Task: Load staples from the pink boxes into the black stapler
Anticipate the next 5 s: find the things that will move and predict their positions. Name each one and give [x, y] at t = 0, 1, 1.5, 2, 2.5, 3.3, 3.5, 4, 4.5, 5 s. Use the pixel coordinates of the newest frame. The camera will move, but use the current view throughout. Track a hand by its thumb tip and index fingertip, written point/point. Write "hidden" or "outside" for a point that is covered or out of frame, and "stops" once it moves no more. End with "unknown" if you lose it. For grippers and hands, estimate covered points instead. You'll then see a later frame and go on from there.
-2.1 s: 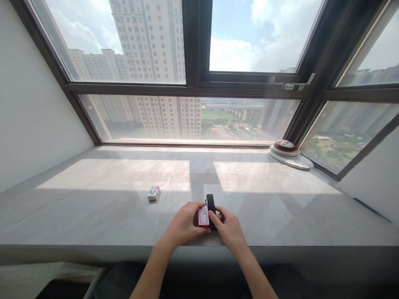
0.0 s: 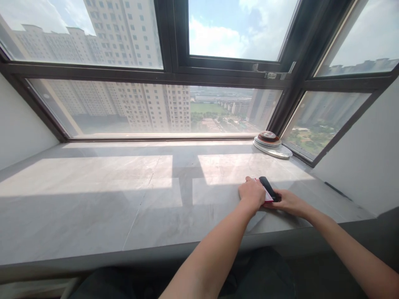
left hand: [262, 179]/[251, 180] [169, 214]/[170, 197] [173, 208]/[171, 192] [180, 191]/[176, 180] [184, 180]/[179, 171] [192, 170]/[192, 164] [192, 170]/[192, 165] [190, 173]/[188, 166] [191, 182]/[186, 172] [187, 196]/[188, 198]
right hand: [265, 205]/[264, 199] [203, 207]/[207, 191] [201, 204]/[207, 188] [198, 191]/[205, 179] [196, 181]/[203, 172] [193, 171]/[201, 164] [193, 171]/[201, 164] [194, 172]/[201, 164] [194, 181]/[199, 172] [196, 196]/[195, 188]

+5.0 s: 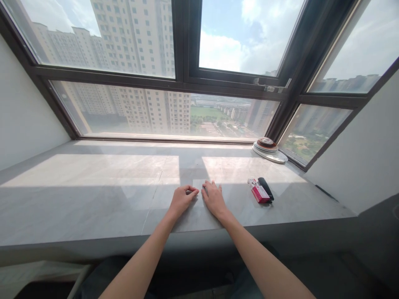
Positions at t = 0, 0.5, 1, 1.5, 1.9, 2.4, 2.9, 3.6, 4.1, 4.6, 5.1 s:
black stapler: [266, 189] [266, 189] [266, 189] [266, 189] [266, 189] [266, 189] [266, 189] [199, 191] [212, 198] [211, 199] [215, 200]
pink staple box: [261, 193] [261, 193] [261, 193] [261, 193] [261, 193] [261, 193] [233, 194] [189, 196] [169, 188] [152, 204] [150, 206]
small white box: [252, 182] [252, 182] [252, 182] [252, 182] [252, 182] [252, 182] [252, 182] [191, 184] [187, 178] stops
left hand: [198, 190]/[199, 192] [193, 194]/[196, 195] [193, 195]/[190, 193] [193, 195]/[188, 191] [194, 195]/[192, 190] [198, 200]/[196, 195] [198, 210]/[198, 196] [195, 195]/[188, 187] [174, 189]/[169, 185] [157, 202]/[151, 199] [188, 199]/[184, 192]
right hand: [205, 190]/[204, 184] [207, 194]/[204, 199] [212, 194]/[211, 195] [209, 197]/[209, 192] [208, 196]/[209, 195] [208, 196]/[209, 198] [254, 187]/[255, 183] [200, 188]/[198, 190] [213, 194]/[211, 195] [212, 194]/[212, 194] [214, 199]/[216, 193]

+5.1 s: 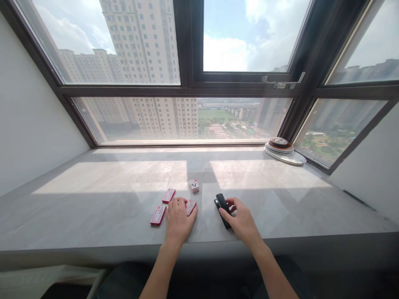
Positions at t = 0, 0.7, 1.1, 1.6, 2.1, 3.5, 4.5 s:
black stapler: [223, 210] [204, 204] [211, 205] [213, 203] [213, 203] [212, 204] [196, 203]
pink staple box: [190, 208] [201, 220] [201, 220] [207, 220] [197, 223] [202, 222] [165, 215]
left hand: [195, 207]/[191, 200] [197, 226]/[199, 211] [194, 227]/[196, 218] [193, 227]/[194, 217] [193, 227]/[193, 215] [199, 217]/[198, 213] [170, 212]/[165, 217]
right hand: [223, 208]/[225, 201] [211, 188]/[209, 187] [233, 200]/[230, 210] [218, 211]/[221, 219] [195, 204]/[195, 206] [229, 198]/[227, 195] [194, 205]/[200, 200]

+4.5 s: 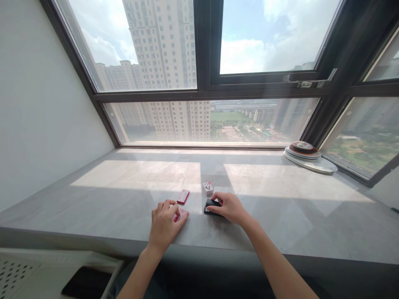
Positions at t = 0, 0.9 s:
black stapler: [213, 207] [224, 210]
pink staple box: [183, 197] [200, 194]
left hand: [186, 213]/[180, 218] [212, 205]/[215, 198]
right hand: [209, 208]/[215, 204] [225, 203]/[222, 207]

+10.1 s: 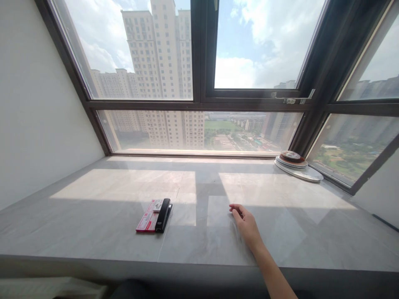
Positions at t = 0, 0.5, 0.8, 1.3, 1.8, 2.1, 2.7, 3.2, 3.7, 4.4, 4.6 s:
black stapler: [163, 215] [163, 215] [163, 215] [163, 215] [173, 217] [207, 216] [218, 212] stops
pink staple box: [153, 223] [153, 223] [153, 223] [153, 223] [153, 223] [153, 223] [153, 223] [169, 226] [209, 241] [223, 235] [220, 236]
right hand: [235, 210]/[231, 207] [235, 211]/[231, 207] [235, 210]/[231, 207] [223, 213]/[221, 208] [170, 213]/[174, 202] [207, 216]/[203, 206] [249, 207]/[240, 201] [232, 232]/[228, 227] [217, 235]/[220, 243] [231, 228]/[235, 237] [229, 229]/[234, 238]

